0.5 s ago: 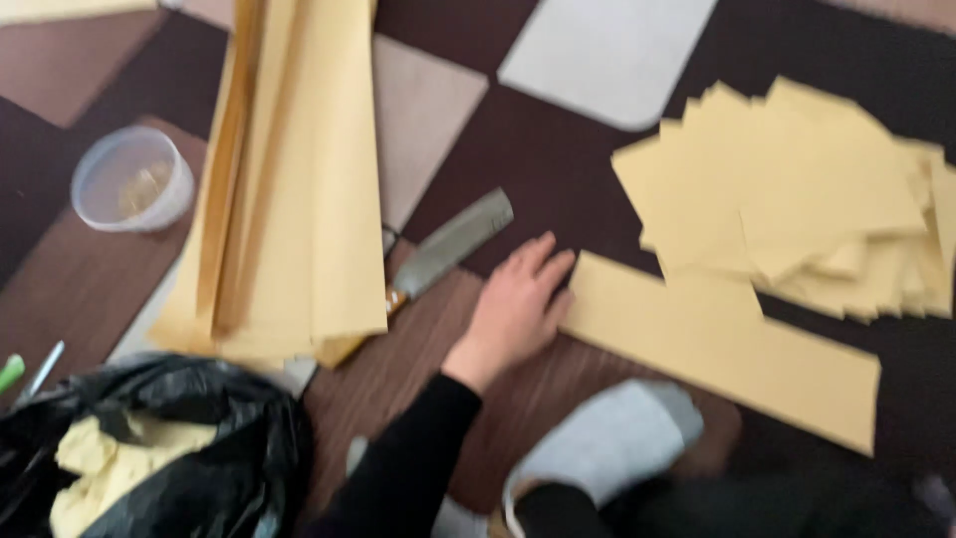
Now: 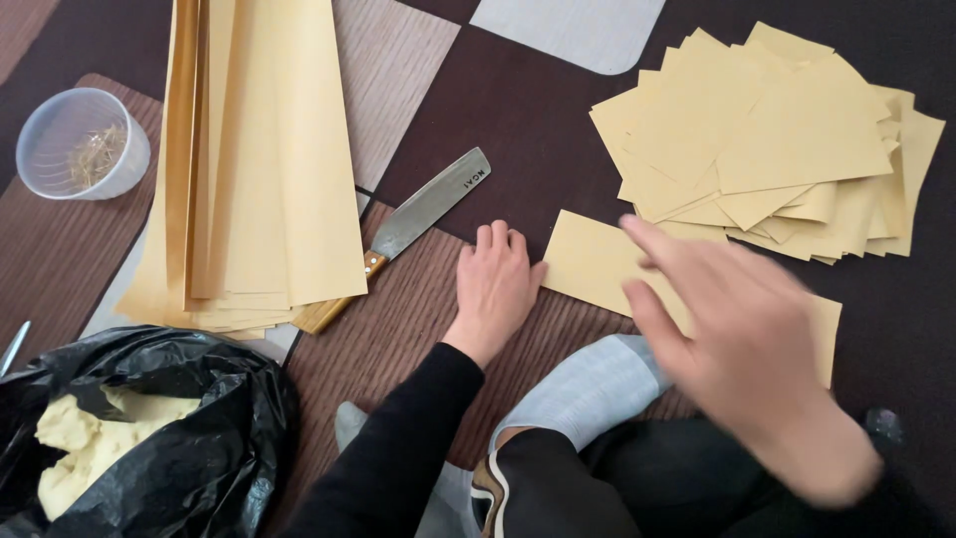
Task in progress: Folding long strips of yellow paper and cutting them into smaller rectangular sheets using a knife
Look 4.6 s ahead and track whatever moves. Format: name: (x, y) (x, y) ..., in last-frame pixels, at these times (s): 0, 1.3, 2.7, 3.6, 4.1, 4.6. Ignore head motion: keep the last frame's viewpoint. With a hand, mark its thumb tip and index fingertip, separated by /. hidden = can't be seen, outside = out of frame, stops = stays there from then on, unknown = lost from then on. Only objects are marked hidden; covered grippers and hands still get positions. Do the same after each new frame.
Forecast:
knife with wooden handle: (403, 232) (403, 232) (461, 211) (518, 249) stops
folded yellow paper strip: (627, 272) (672, 309) (701, 275) (745, 263) stops
left hand: (539, 261)/(507, 244) (578, 267)/(576, 260) (449, 262)/(418, 248) (477, 292)/(458, 262) stops
right hand: (645, 285)/(648, 217) (644, 276)/(660, 241) (726, 260)/(715, 273) (780, 238)/(753, 251) stops

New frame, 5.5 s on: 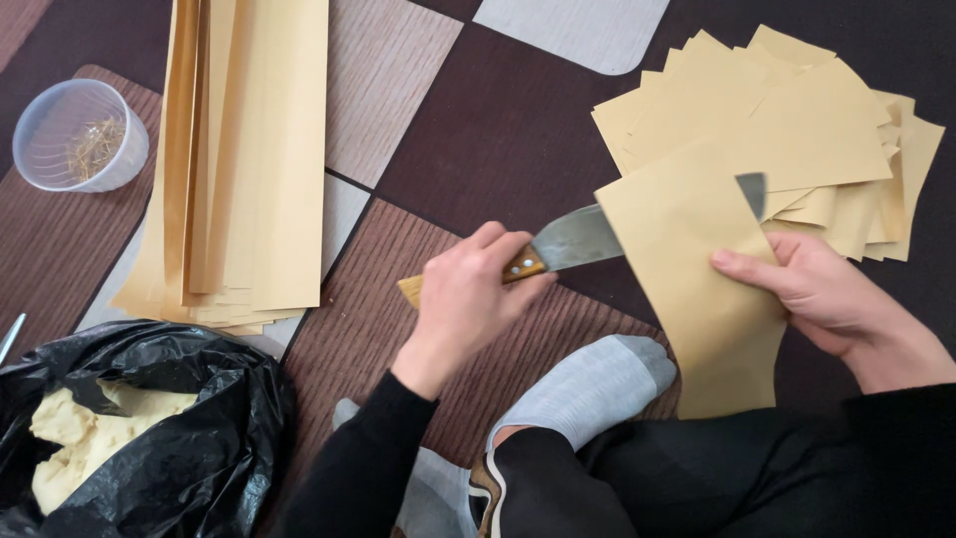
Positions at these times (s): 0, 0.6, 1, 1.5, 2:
knife with wooden handle: (583, 239) (557, 250) (535, 248) (541, 248) (571, 248)
folded yellow paper strip: (702, 276) (705, 282) (720, 285) (710, 290) (693, 289)
left hand: (539, 272)/(525, 244) (521, 281)/(504, 251) (499, 279)/(484, 247) (505, 274)/(491, 246) (538, 272)/(523, 243)
right hand: (723, 259)/(716, 275) (731, 284)/(722, 288) (743, 280)/(730, 286) (734, 291)/(732, 306) (711, 286)/(703, 291)

